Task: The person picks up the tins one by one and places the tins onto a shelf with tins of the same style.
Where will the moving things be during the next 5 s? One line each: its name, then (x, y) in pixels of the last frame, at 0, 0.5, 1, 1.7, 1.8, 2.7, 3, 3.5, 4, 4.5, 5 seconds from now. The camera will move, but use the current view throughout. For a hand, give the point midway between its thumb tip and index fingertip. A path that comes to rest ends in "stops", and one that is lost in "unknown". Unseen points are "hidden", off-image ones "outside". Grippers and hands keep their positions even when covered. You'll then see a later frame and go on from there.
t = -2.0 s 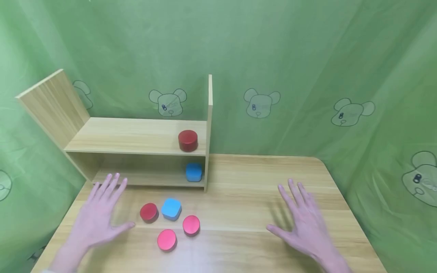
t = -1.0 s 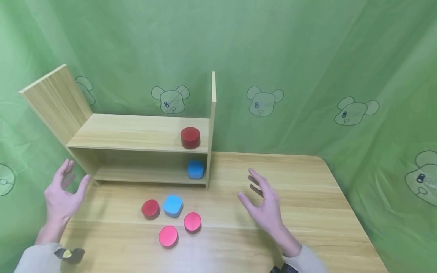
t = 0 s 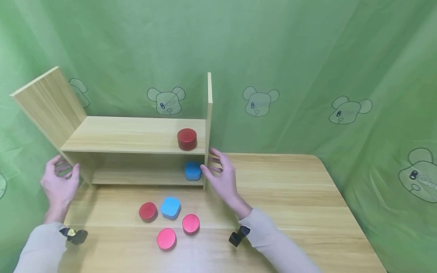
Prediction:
wooden shelf: (134, 144) (134, 144) (134, 145) (139, 145) (141, 145) (164, 146) (172, 147) (183, 147) (194, 148) (203, 149) (211, 149)
left hand: (83, 159) (83, 157) (84, 158) (88, 159) (91, 159) (112, 162) (119, 163) (130, 163) (140, 163) (147, 163) (156, 163)
right hand: (217, 157) (217, 154) (217, 154) (221, 155) (224, 155) (244, 157) (252, 158) (263, 158) (273, 159) (280, 159) (288, 159)

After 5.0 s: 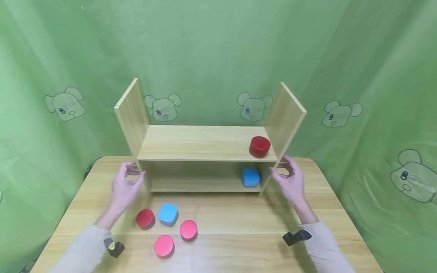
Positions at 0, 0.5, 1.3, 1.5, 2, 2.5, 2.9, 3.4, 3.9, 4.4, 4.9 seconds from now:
round red tin: (145, 219) (145, 219) (145, 219) (145, 219) (145, 219) (145, 218) (144, 218) (144, 215) (150, 208) (162, 202) (180, 197)
left hand: (153, 168) (158, 168) (153, 182) (154, 190) (158, 207) (160, 215) (158, 219) (157, 215) (161, 207) (175, 202) (190, 198)

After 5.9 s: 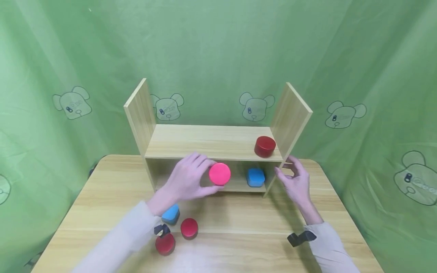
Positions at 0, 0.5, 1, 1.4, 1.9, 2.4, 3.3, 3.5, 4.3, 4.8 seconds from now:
round red tin: (220, 175) (234, 161) (243, 153) (244, 148) stops
left hand: (230, 176) (243, 163) (252, 155) (253, 150) (251, 149) (252, 146) (227, 161) (220, 168) (205, 190) (195, 204)

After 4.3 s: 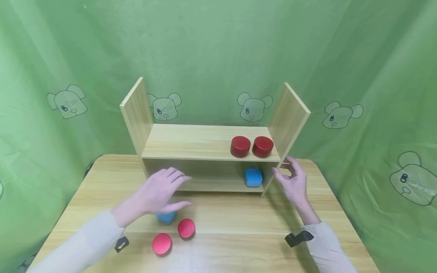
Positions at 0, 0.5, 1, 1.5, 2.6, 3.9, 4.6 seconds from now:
square blue tin: (166, 216) (166, 216) (166, 216) (166, 213) (167, 213) (185, 210) (202, 204)
left hand: (202, 190) (193, 205) (188, 210) (181, 210) (179, 212) (196, 208) (212, 200)

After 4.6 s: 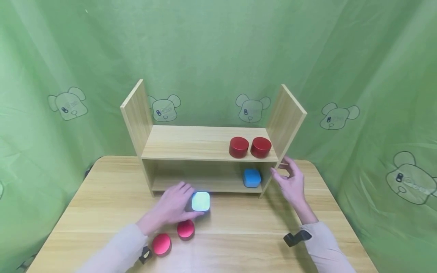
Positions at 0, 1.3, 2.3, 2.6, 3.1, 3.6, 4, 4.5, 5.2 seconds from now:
square blue tin: (201, 202) (229, 192) (234, 185) (235, 183) stops
left hand: (211, 201) (239, 191) (243, 184) (245, 182) (244, 180) (245, 179) (242, 181) (239, 187) (220, 201)

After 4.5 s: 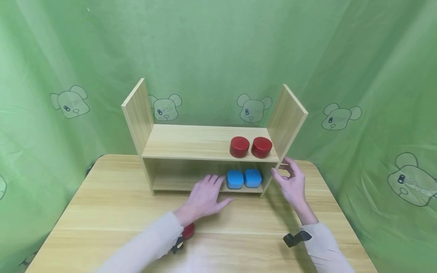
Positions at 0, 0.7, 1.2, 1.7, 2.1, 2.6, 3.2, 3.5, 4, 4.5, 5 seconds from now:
round red tin: hidden (162, 244) (162, 244) (162, 244) (162, 244) (161, 243) (161, 243) (163, 239) (165, 227) (171, 218) (181, 207)
left hand: (239, 187) (220, 200) (199, 209) (188, 226) (185, 237) (180, 240) (175, 243) (177, 239) (179, 227) (185, 217) (195, 206)

